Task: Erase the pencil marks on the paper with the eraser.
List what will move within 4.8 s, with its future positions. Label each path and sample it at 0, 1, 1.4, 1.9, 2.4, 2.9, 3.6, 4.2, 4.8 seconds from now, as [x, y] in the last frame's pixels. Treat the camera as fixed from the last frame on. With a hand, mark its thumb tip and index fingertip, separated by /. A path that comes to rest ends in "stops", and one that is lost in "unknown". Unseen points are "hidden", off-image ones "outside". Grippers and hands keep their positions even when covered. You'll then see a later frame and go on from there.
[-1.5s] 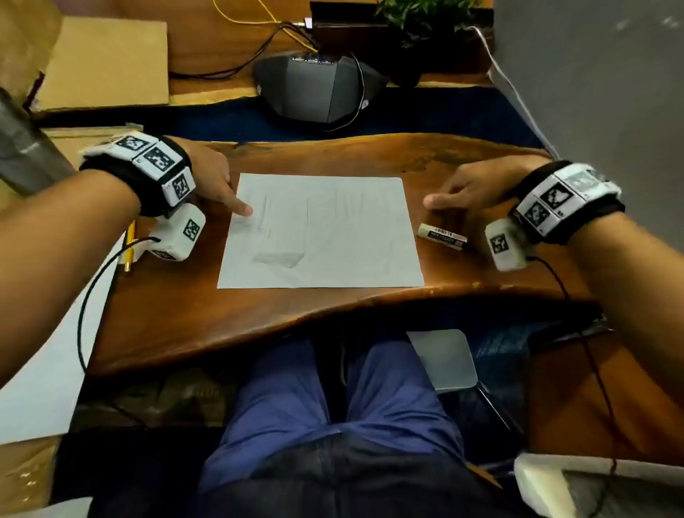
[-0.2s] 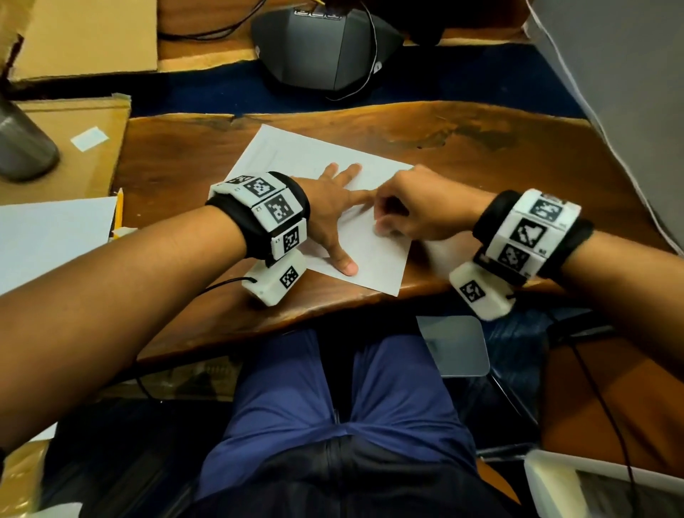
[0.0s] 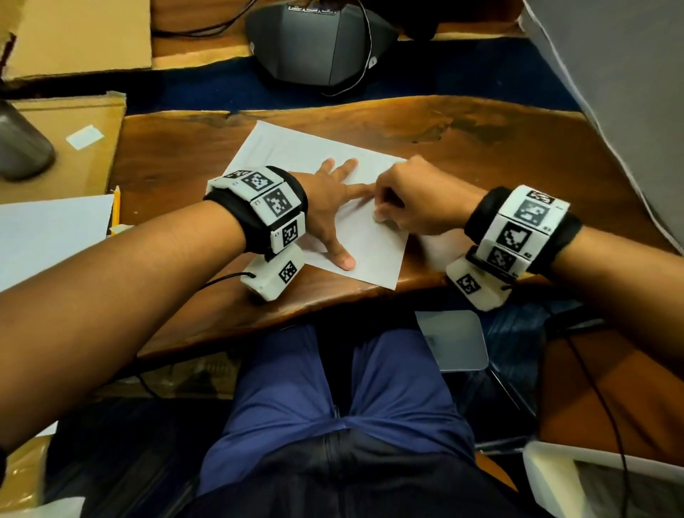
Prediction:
white paper sheet with pencil marks: [323, 205] [322, 205] [321, 205] [322, 206] [321, 205] [314, 203] [312, 201] [306, 200] [305, 200]
left hand: [347, 268]/[377, 181] [346, 269]/[377, 182] [346, 268]/[374, 182] [346, 268]/[378, 183] [347, 269]/[375, 183] [349, 273]/[372, 190] [356, 271]/[373, 186] [359, 251]/[372, 176] [358, 252]/[374, 184]
right hand: [376, 211]/[381, 214] [367, 252]/[373, 247] [381, 230]/[384, 225] [393, 189]/[398, 187] [365, 245]/[370, 239] [373, 207]/[379, 208] [369, 221]/[375, 217] [379, 185]/[384, 182] [379, 216]/[380, 211]

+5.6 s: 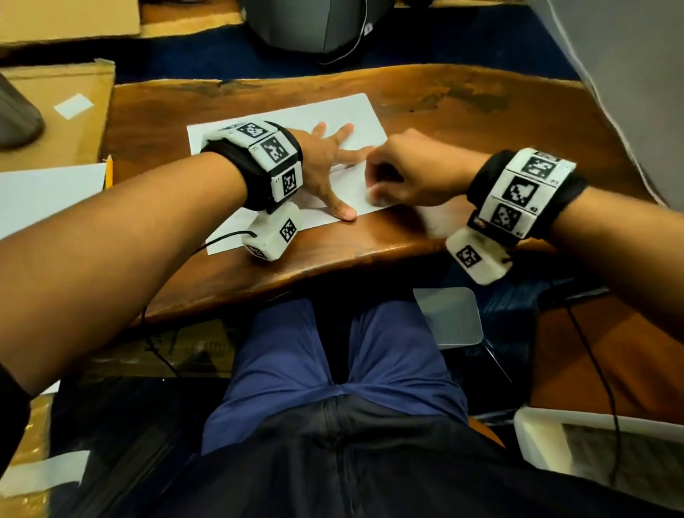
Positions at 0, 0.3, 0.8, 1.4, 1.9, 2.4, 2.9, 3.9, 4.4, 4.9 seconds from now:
white paper sheet with pencil marks: [301, 170] [301, 170] [296, 175] [304, 196] [307, 195] [309, 196] [309, 196] [308, 196] [315, 185] [314, 185]
left hand: [353, 220]/[370, 150] [354, 219]/[370, 150] [359, 218]/[368, 143] [345, 221]/[373, 155] [344, 229]/[380, 152] [342, 231]/[377, 152] [342, 232]/[380, 150] [344, 231]/[376, 151] [344, 235]/[364, 152] [344, 238]/[368, 149]
right hand: [373, 193]/[374, 187] [371, 192]/[373, 187] [378, 165]/[383, 162] [374, 177]/[378, 177] [391, 163]/[397, 163] [368, 200]/[372, 199] [387, 165]/[393, 166] [373, 178]/[380, 176] [356, 197]/[361, 195] [370, 164]/[379, 160]

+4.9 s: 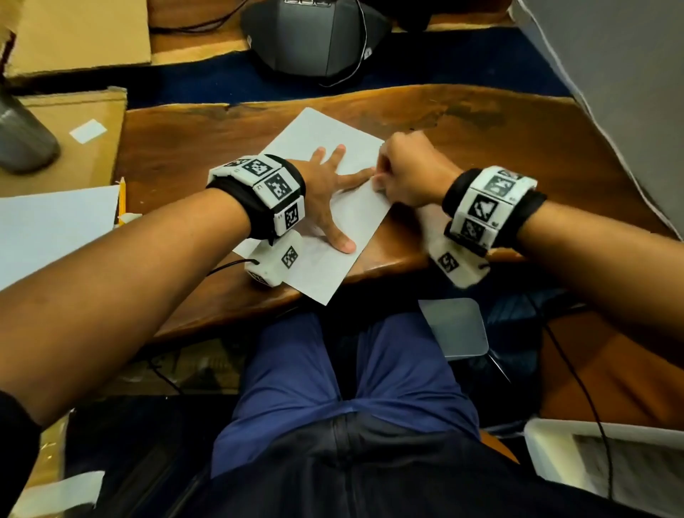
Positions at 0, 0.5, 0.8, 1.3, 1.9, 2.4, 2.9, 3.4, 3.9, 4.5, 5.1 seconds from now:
white eraser in a printed sleeve: hidden hidden hidden hidden hidden [328, 191] [372, 206] hidden hidden [354, 170] [342, 214]
left hand: [352, 254]/[371, 168] [352, 254]/[369, 168] [354, 257]/[370, 167] [322, 245]/[345, 157] [324, 248]/[343, 160] [329, 249]/[341, 161] [301, 245]/[328, 160] [320, 243]/[342, 160] [321, 244]/[341, 167] [320, 247]/[341, 159] [322, 247]/[342, 158]
right hand: [374, 182]/[383, 178] [364, 195]/[367, 188] [375, 174]/[386, 171] [358, 174]/[364, 162] [332, 226]/[336, 224] [327, 191]/[332, 186] [369, 203]/[372, 197] [355, 173]/[363, 170] [335, 208]/[345, 206] [353, 166]/[361, 166] [343, 209]/[350, 206]

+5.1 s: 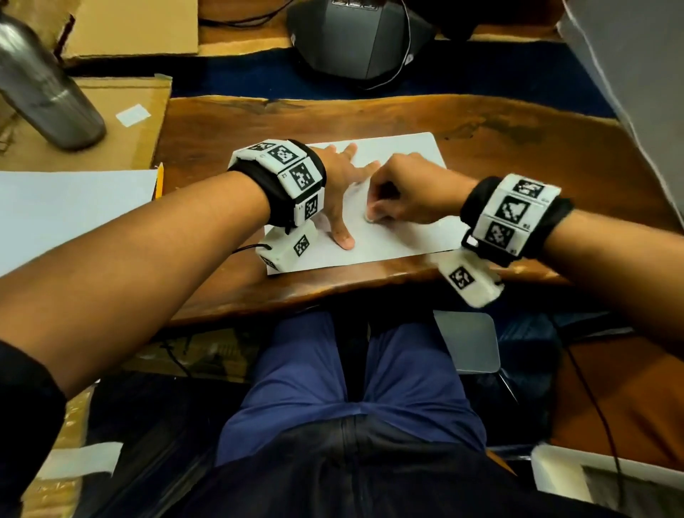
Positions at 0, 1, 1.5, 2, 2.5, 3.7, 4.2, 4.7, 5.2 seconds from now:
white eraser in a printed sleeve: [370, 218] hidden hidden [403, 176] hidden hidden hidden hidden hidden
left hand: [348, 248]/[375, 162] [346, 249]/[385, 163] [347, 248]/[385, 163] [347, 248]/[385, 163] [345, 247]/[384, 163] [344, 249]/[384, 163] [353, 244]/[385, 156] [376, 244]/[388, 156] [374, 248]/[398, 160]
right hand: [372, 213]/[378, 210] [386, 194]/[393, 193] [377, 228]/[383, 223] [401, 174]/[408, 172] [396, 192]/[402, 189] [386, 223]/[392, 217] [390, 220]/[396, 214] [405, 191]/[409, 186] [414, 183]/[417, 179]

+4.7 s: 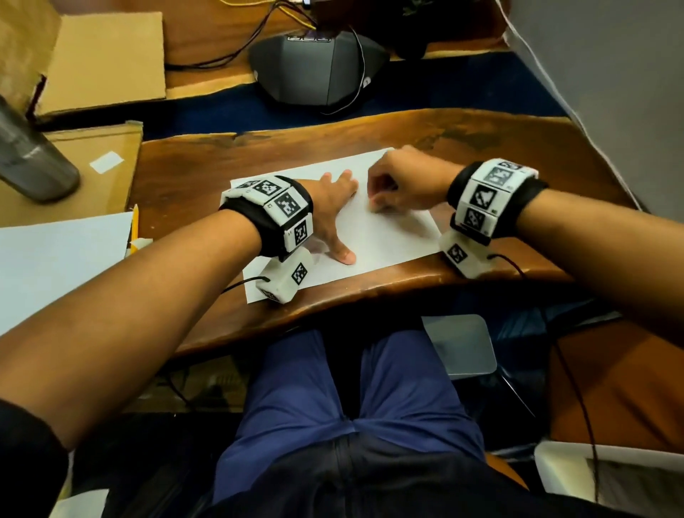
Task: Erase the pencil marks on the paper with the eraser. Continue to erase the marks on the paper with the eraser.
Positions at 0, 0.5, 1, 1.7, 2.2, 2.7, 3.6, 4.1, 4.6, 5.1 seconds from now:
white paper sheet with pencil marks: [335, 223] [336, 223] [335, 221] [335, 223] [333, 222] [334, 223] [317, 203] stops
white eraser in a printed sleeve: hidden hidden [362, 245] [376, 243] [391, 226] [406, 210] [384, 174] stops
left hand: [349, 260]/[353, 175] [348, 264]/[364, 177] [346, 264]/[366, 175] [346, 265]/[379, 179] [346, 265]/[378, 179] [347, 264]/[379, 180] [347, 242]/[311, 191] [398, 266]/[332, 208] [414, 267]/[344, 209] [444, 292]/[386, 217]
right hand: [372, 207]/[375, 201] [380, 198]/[383, 193] [365, 247]/[368, 242] [377, 244]/[379, 238] [383, 229]/[384, 224] [404, 210]/[408, 207] [383, 177]/[384, 173] [384, 171]/[383, 165] stops

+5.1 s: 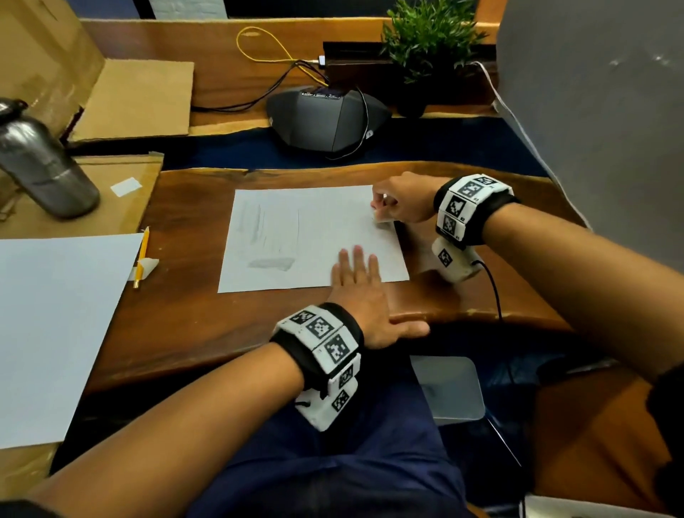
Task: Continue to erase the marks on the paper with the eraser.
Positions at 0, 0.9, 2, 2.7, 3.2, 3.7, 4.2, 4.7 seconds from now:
white eraser in a printed sleeve: [381, 217] [372, 219] [378, 205] [378, 205] [380, 203] [380, 204] [379, 204] [382, 222]
left hand: [428, 330]/[378, 256] [352, 269]/[355, 202] [354, 270]/[350, 205] [446, 287]/[415, 232] [431, 275]/[395, 225] [407, 272]/[350, 224] [343, 259]/[339, 208] [329, 270]/[342, 210]
right hand: [380, 215]/[378, 210] [366, 213]/[371, 208] [373, 203]/[376, 199] [376, 201]/[383, 198] [377, 197]/[384, 195] [377, 198]/[384, 197] [378, 199]/[384, 197] [376, 216]/[380, 212]

